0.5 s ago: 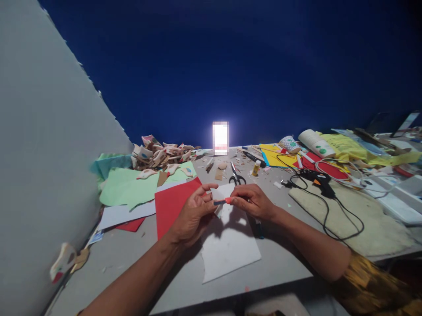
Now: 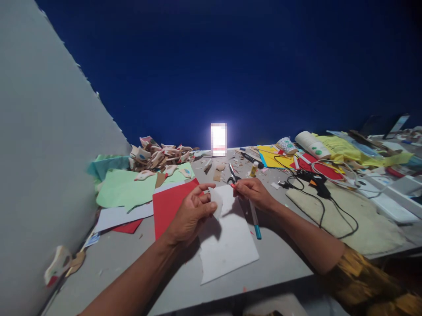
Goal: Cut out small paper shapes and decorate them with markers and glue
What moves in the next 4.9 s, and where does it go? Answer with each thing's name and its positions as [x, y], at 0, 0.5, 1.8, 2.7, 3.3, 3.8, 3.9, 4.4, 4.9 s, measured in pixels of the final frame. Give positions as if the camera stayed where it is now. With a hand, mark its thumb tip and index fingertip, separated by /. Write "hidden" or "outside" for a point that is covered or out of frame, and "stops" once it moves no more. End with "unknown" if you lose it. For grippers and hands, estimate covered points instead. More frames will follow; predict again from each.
red craft knife: [233, 186] [231, 187] [225, 197] [226, 198] [233, 187] [237, 191] [236, 191] [237, 182] [240, 179]
left hand: [221, 205]/[214, 186] [222, 205]/[216, 195] [217, 201]/[215, 194] [219, 202]/[214, 192] [219, 202]/[219, 192] [222, 205]/[215, 195] [224, 205]/[217, 196] [221, 206]/[217, 196] [207, 192]/[207, 188]
right hand: [234, 184]/[235, 198] [225, 200]/[225, 204] [224, 196]/[230, 204] [226, 197]/[230, 204] [232, 187]/[236, 198] [228, 202]/[225, 203] [229, 202]/[227, 204] [233, 191]/[234, 195] [228, 192]/[228, 191]

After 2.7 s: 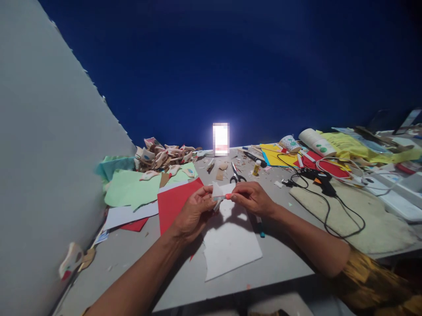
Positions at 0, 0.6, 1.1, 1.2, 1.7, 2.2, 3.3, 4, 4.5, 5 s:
red craft knife: [229, 197] [235, 185] [239, 190] [238, 190] [239, 181] [242, 178] [237, 187] [242, 179] [242, 180] [239, 185]
left hand: [222, 200]/[216, 191] [222, 201]/[221, 191] [225, 203]/[218, 194] [226, 204]/[220, 195] [224, 204]/[219, 195] [210, 191]/[209, 187] [216, 199]/[216, 192] [218, 195]/[213, 197] [218, 197]/[213, 194] [220, 201]/[214, 195]
right hand: [228, 196]/[233, 203] [234, 186]/[239, 197] [231, 200]/[228, 201] [231, 201]/[229, 203] [236, 190]/[236, 194] [231, 191]/[231, 190] [234, 194]/[232, 194] [239, 185]/[238, 183] [239, 183]/[240, 186] [230, 193]/[230, 190]

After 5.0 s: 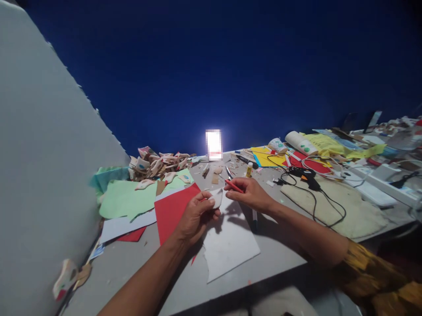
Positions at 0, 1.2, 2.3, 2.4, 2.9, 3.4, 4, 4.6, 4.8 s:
red craft knife: [234, 186] [227, 194] [229, 191] [229, 192] [229, 190] [228, 194] [229, 190] [234, 179] [242, 175]
left hand: [218, 202]/[212, 197] [218, 204]/[217, 193] [219, 204]/[218, 193] [218, 203]/[217, 191] [219, 203]/[218, 193] [218, 202]/[216, 190] [221, 203]/[221, 192] [220, 203]/[218, 192] [221, 204]/[217, 195]
right hand: [226, 195]/[226, 192] [226, 196]/[228, 202] [229, 194]/[230, 199] [228, 194]/[230, 200] [229, 193]/[232, 199] [228, 194]/[230, 200] [229, 193]/[230, 198] [235, 182]/[236, 189] [233, 186]/[233, 189]

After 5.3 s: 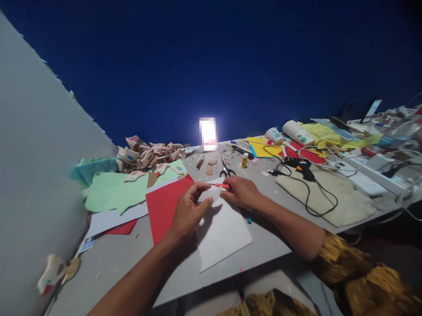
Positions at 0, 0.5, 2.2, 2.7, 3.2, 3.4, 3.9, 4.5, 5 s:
red craft knife: [224, 186] [225, 183] [277, 192] stops
small white cutout piece: [212, 194] [213, 195] [218, 189] stops
white marker with teal cap: [249, 217] [249, 217] [249, 217] [249, 217] [249, 217] [249, 217] [249, 217] [249, 217] [248, 186]
large white sheet: [222, 228] [222, 228] [222, 228] [222, 228] [222, 228] [222, 228] [222, 228] [222, 228] [215, 222]
right hand: [222, 192]/[225, 190] [226, 186]/[225, 185] [223, 189]/[219, 185] [219, 189]/[217, 189] [227, 175]/[227, 178] [227, 178]/[227, 180] [248, 152]/[248, 160] [244, 171]/[245, 176] [248, 188]/[246, 188]

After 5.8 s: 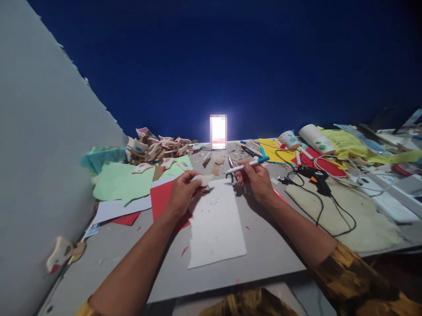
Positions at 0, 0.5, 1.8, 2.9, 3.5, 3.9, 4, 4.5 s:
small white cutout piece: [204, 180] [243, 236] [225, 199] [225, 199] [226, 200] [226, 199] stops
white marker with teal cap: [247, 164] [229, 182] [242, 173] [236, 178] [236, 178] [240, 172] stops
large white sheet: [216, 226] [201, 224] [168, 230] stops
left hand: [202, 180]/[200, 176] [236, 235]/[247, 234] [222, 208]/[223, 207] [218, 209]/[223, 207] [218, 209]/[224, 208] [219, 208]/[224, 207] [218, 207]/[223, 206] [218, 204]/[223, 204]
right hand: [244, 161]/[239, 164] [225, 182]/[220, 175] [231, 176]/[233, 180] [224, 184]/[227, 190] [224, 185]/[227, 190] [228, 176]/[231, 182] [230, 174]/[232, 180] [231, 171]/[233, 177]

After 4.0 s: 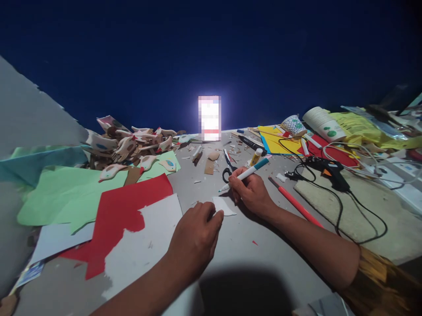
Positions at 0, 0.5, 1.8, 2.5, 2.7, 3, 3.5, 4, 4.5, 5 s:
small white cutout piece: [224, 206] [221, 205] [219, 204] [219, 203] [220, 203] [220, 203] [220, 204] [216, 196] [212, 190] [210, 205]
white marker with teal cap: [245, 176] [246, 174] [245, 175] [241, 176] [238, 175] [243, 172] [237, 175] [246, 168] [247, 182] [237, 190]
left hand: [216, 220]/[222, 218] [215, 217]/[222, 215] [215, 216]/[213, 209] [213, 214]/[212, 209] [213, 214]/[213, 210] [214, 214]/[213, 210] [213, 214]/[212, 211] [216, 212]/[209, 208] [203, 201]/[204, 202] [208, 207]/[207, 195]
right hand: [228, 175]/[232, 182] [231, 172]/[232, 178] [230, 180]/[232, 187] [222, 185]/[229, 190] [222, 185]/[227, 190] [226, 181]/[225, 186] [222, 186]/[222, 189] [233, 172]/[232, 178] [229, 180]/[226, 172] [224, 188]/[219, 180]

